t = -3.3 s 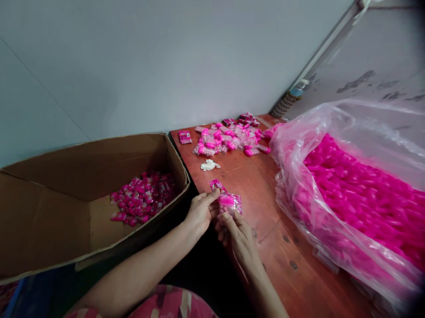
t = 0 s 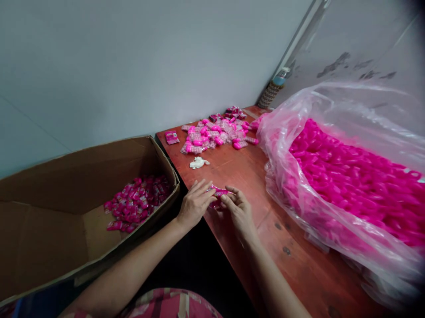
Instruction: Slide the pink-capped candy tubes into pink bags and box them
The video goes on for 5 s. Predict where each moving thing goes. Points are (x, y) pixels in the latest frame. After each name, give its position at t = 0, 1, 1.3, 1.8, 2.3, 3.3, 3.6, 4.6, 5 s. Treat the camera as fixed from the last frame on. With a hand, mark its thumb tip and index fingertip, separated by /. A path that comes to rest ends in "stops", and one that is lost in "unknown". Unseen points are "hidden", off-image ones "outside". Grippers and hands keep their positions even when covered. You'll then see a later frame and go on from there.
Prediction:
pink printed bag: (220, 193) (198, 182) (198, 178) (206, 182) (210, 184) (218, 182) (219, 184) (223, 189) (219, 191)
pink-capped candy tube: (240, 144) (238, 143) (237, 153) (218, 194) (222, 197) (224, 196) (224, 196) (225, 198) (221, 199)
left hand: (215, 199)/(220, 189) (199, 180)/(198, 186) (198, 176)/(198, 178) (206, 180)/(205, 182) (211, 182)/(210, 184) (222, 188)/(222, 194) (225, 191)/(224, 194) (229, 198)/(228, 204) (225, 199)/(221, 209)
right hand: (224, 194)/(227, 188) (240, 146)/(238, 143) (237, 158)/(243, 158) (221, 202)/(220, 208) (221, 204)/(218, 206) stops

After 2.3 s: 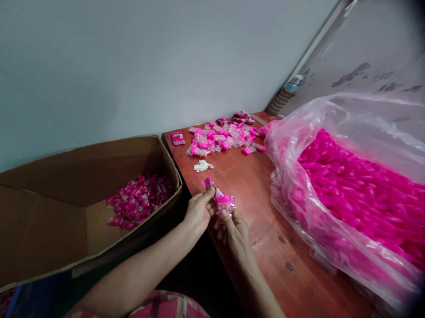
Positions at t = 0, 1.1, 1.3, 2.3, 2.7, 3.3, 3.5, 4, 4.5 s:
pink printed bag: (213, 189) (221, 188) (222, 190) (226, 195) (221, 197) hidden hidden hidden hidden
pink printed bag: hidden hidden hidden hidden hidden (228, 203) (229, 203) (226, 192) (207, 193)
left hand: (214, 187)/(213, 189) (225, 195)/(224, 200) (227, 198)/(227, 201) (231, 205)/(229, 212) (227, 206)/(223, 216) (214, 204)/(215, 192) (213, 202)/(215, 194) (219, 202)/(218, 187) (208, 193)/(207, 198)
right hand: (223, 211)/(220, 213) (222, 210)/(221, 213) (224, 210)/(220, 215) (224, 212)/(221, 217) (223, 213)/(220, 215) (233, 208)/(230, 212) (230, 209)/(227, 213) (225, 194)/(230, 187) (229, 192)/(233, 184)

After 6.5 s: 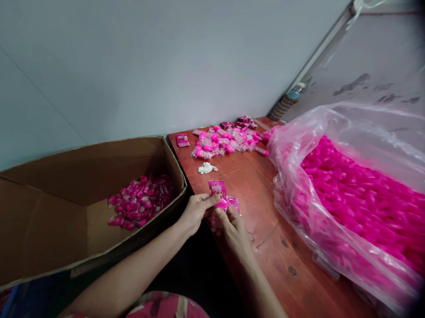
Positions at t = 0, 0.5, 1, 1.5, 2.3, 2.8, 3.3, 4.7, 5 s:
pink printed bag: hidden hidden hidden hidden (235, 204) (232, 202) (226, 202) (205, 197) (197, 192)

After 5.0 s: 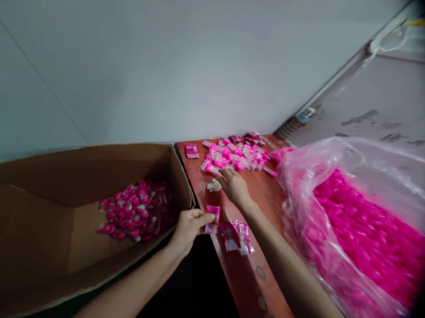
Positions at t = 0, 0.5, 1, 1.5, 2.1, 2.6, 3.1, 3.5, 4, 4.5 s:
pink printed bag: (212, 219) (195, 204) (209, 212) (213, 215) (217, 218) (219, 218) (226, 222) (227, 227) hidden hidden
pink-capped candy tube: (213, 170) (224, 178) (229, 203) (236, 237) (230, 238) (230, 237) (231, 241) (234, 243) hidden hidden
left hand: (214, 214)/(213, 219) (194, 198)/(194, 201) (206, 207)/(207, 208) (212, 212)/(210, 213) (216, 214)/(215, 220) (228, 226)/(224, 231) (232, 235)/(232, 241) (233, 240)/(233, 246) (234, 243)/(232, 226) (236, 239)/(240, 232)
right hand: (219, 178)/(218, 174) (221, 183)/(221, 185) unknown

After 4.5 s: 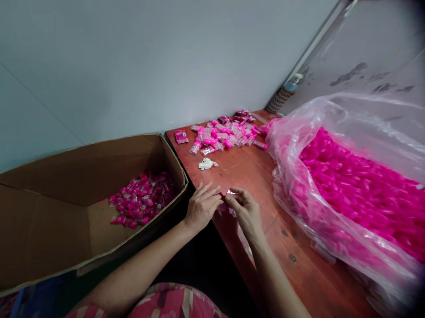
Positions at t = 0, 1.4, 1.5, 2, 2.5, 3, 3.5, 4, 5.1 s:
pink printed bag: (228, 197) (202, 191) (198, 188) (173, 176) (176, 175) (191, 178) (195, 174) (201, 179) hidden
pink-capped candy tube: (195, 148) (195, 148) (195, 148) (194, 145) (194, 184) (201, 191) (203, 191) (205, 192) hidden
left hand: (222, 201)/(225, 194) (203, 189)/(204, 197) (199, 186)/(200, 194) (172, 174)/(173, 177) (174, 174)/(176, 175) (189, 177)/(192, 180) (200, 183)/(201, 190) (203, 187)/(206, 197) (233, 201)/(236, 196)
right hand: (229, 196)/(232, 189) (205, 186)/(207, 181) (203, 170)/(205, 172) (194, 147)/(195, 149) (194, 191)/(193, 196) (201, 196)/(199, 200) (203, 197)/(200, 202) (205, 194)/(203, 199) (249, 207)/(246, 204)

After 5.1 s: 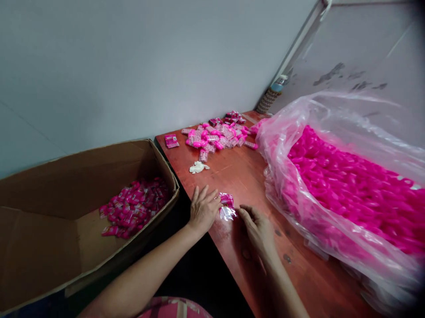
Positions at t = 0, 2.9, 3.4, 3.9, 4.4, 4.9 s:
pink printed bag: (226, 202) hidden (213, 220) (172, 192) (179, 201) (187, 128)
left hand: (224, 204)/(227, 199) (233, 229)/(223, 226) (213, 219)/(209, 220) (172, 190)/(173, 195) (177, 198)/(178, 201) (189, 129)/(190, 134)

